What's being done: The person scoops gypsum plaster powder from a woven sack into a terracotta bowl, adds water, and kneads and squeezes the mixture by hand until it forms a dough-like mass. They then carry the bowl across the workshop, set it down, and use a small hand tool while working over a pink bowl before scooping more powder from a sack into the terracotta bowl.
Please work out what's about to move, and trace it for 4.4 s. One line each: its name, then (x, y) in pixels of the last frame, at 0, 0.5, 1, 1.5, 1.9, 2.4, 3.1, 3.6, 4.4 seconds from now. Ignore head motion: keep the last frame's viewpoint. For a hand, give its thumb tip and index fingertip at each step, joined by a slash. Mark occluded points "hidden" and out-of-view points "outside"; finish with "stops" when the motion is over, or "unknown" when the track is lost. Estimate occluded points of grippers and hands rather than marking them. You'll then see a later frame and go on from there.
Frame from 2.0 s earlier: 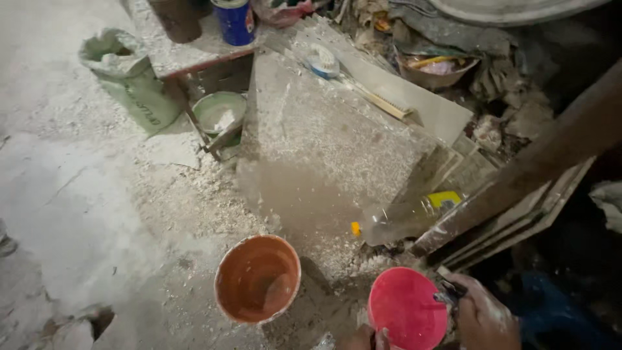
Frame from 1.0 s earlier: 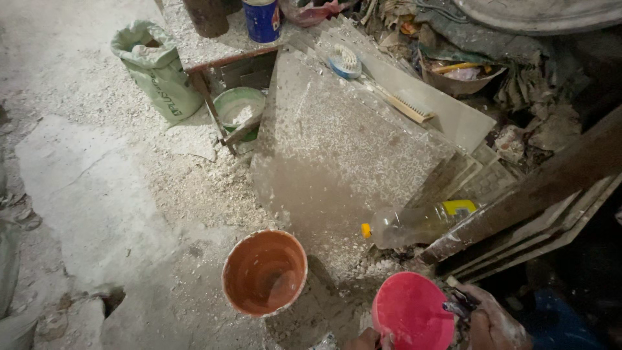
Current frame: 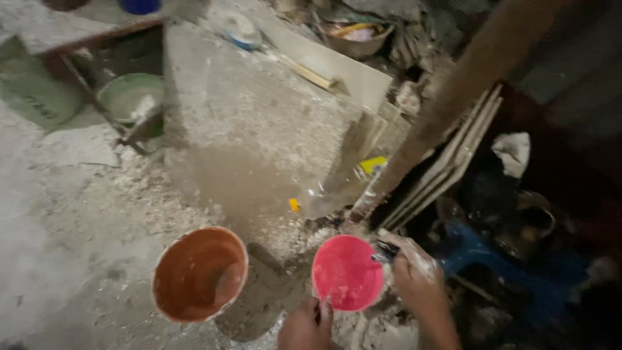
pink plastic water dipper: (347, 273) (352, 273) (354, 274) (354, 274) (357, 275) (355, 277) (359, 279) (360, 278) (325, 288)
left hand: (328, 302)/(322, 303) (333, 301)/(325, 310) (335, 298)/(328, 308) (336, 298)/(329, 310) (337, 301)/(330, 310) (337, 303)/(330, 315) (340, 301)/(332, 316) (340, 299)/(333, 312) (303, 312)/(299, 320)
right hand: (404, 255)/(389, 237) (405, 258)/(390, 241) (406, 261)/(390, 243) (408, 264)/(391, 246) (410, 268)/(393, 249) (410, 268)/(392, 249) (413, 268)/(393, 250) (413, 268)/(394, 250) (427, 304)/(423, 304)

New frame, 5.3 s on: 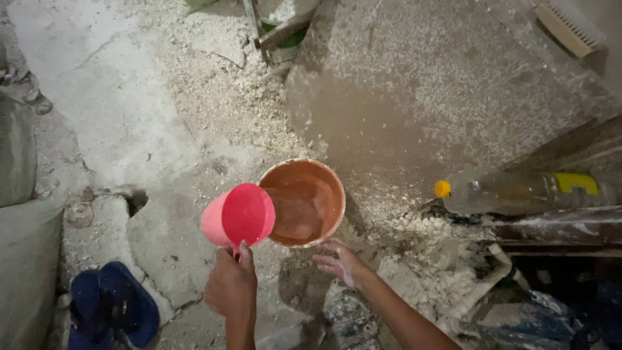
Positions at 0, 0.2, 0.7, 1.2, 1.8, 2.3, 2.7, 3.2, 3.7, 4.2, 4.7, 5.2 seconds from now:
pink plastic water dipper: (239, 216) (230, 207) (250, 195) (306, 183) (476, 297) (491, 302) (476, 294) (479, 299) (475, 294) (457, 281) (454, 277) (452, 275)
left hand: (244, 245)/(233, 254) (240, 239)/(230, 246) (261, 234)/(252, 232) (309, 225)/(297, 222) (442, 311)/(422, 306) (455, 311)/(434, 310) (444, 303)/(425, 304) (445, 301)/(426, 306) (443, 299)/(422, 300) (430, 289)/(412, 292) (429, 288)/(409, 293) (427, 285)/(410, 288)
right hand: (325, 241)/(322, 239) (326, 243)/(321, 237) (328, 242)/(325, 236) (450, 301)/(431, 281) (562, 313)/(592, 306) (559, 301)/(579, 298) (589, 319)/(589, 289) (584, 333)/(564, 299) (586, 334)/(566, 297) (591, 331)/(574, 296) (586, 327)/(569, 293) (590, 325)/(573, 294)

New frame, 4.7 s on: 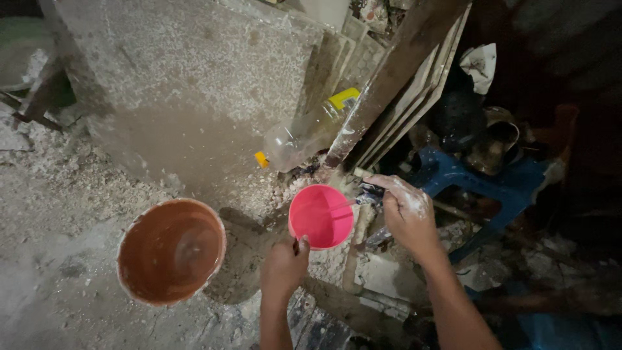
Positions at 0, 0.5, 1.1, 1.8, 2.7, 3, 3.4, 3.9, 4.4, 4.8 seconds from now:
right hand: (392, 194)/(371, 177) (392, 190)/(373, 177) (391, 191)/(372, 177) (389, 191)/(373, 177) (391, 192)/(372, 177) (390, 192)/(371, 175) (390, 192)/(368, 178) (392, 196)/(367, 189) (395, 203)/(375, 207) (396, 200)/(388, 211)

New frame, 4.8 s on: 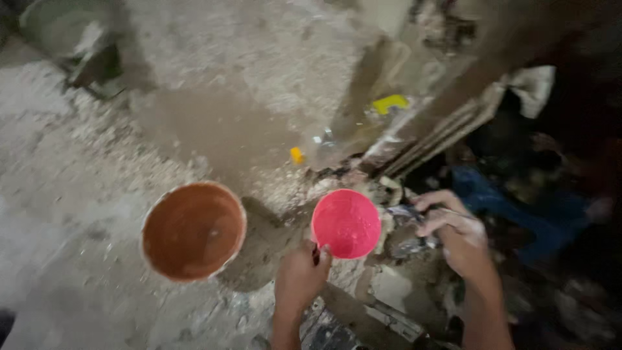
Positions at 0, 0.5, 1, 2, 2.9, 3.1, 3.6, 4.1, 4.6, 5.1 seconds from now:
pink plastic water dipper: (345, 225) (207, 244) (146, 246) outside outside (396, 3) (396, 3) hidden hidden hidden
terracotta bowl: (193, 231) (193, 231) (193, 231) (193, 231) (189, 241) (202, 289) hidden hidden hidden hidden
left hand: (328, 249)/(316, 257) (211, 279)/(202, 285) (167, 278)/(165, 280) outside (132, 255)/(137, 266) (107, 340)/outside unknown
right hand: (433, 219)/(423, 229) (280, 258)/(278, 258) (262, 260)/(258, 257) (322, 253)/(316, 255) (223, 213)/(242, 221) (256, 230)/(280, 232) outside unknown

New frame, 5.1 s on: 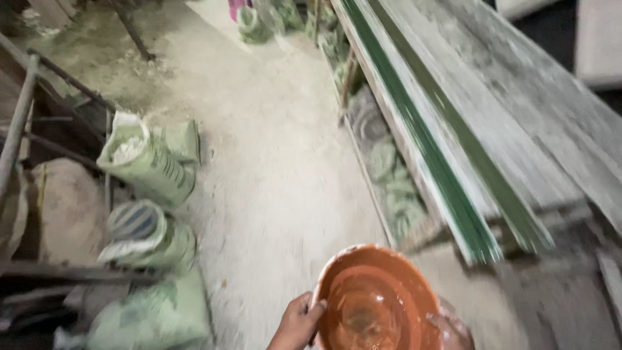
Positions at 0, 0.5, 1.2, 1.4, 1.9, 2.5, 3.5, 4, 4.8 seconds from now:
terracotta bowl: (375, 305) (328, 149) (271, 64) (257, 48) (240, 18) outside (254, 48) (274, 68) (272, 57)
left hand: (321, 306)/(320, 315) (290, 158)/(285, 166) (243, 68)/(246, 69) (231, 53)/(233, 56) (216, 18)/(218, 21) outside (247, 36)/(244, 38) (263, 56)/(263, 60) (244, 26)/(245, 26)
right hand: (431, 313)/(423, 291) (362, 144)/(358, 140) (292, 59)/(292, 56) (279, 37)/(277, 40) (259, 11)/(258, 15) outside/(257, 0) (265, 52)/(264, 58) (285, 73)/(287, 76) (270, 36)/(277, 37)

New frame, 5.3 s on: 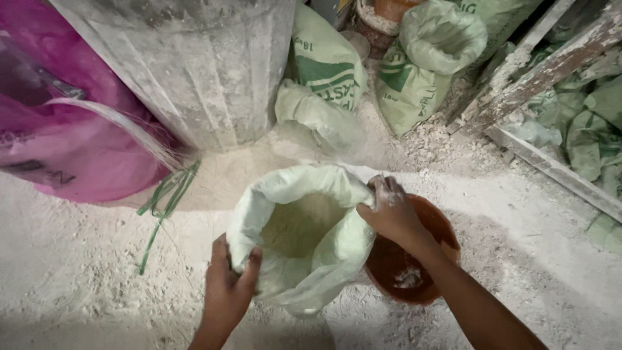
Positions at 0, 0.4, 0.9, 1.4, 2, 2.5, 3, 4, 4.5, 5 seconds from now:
pale green woven plaster sack with rolled top: (302, 236) (281, 232) (294, 235) (282, 257) (299, 235) (300, 243) (303, 238) (298, 249) stops
left hand: (257, 249)/(239, 231) (254, 253)/(255, 240) (208, 272)/(229, 252) (233, 261)/(254, 251) (279, 238)/(258, 234) (249, 231)/(237, 223) (269, 247)/(262, 232) (256, 252)/(255, 245) (256, 241)/(248, 246) (272, 236)/(243, 217)
right hand: (360, 179)/(373, 157) (312, 217)/(319, 203) (357, 181)/(350, 178) (308, 200)/(305, 202) (293, 260)/(293, 243) (304, 211)/(311, 195) (290, 234)/(291, 224) (276, 265)/(266, 267) (382, 246)/(365, 242) (412, 237)/(408, 227)

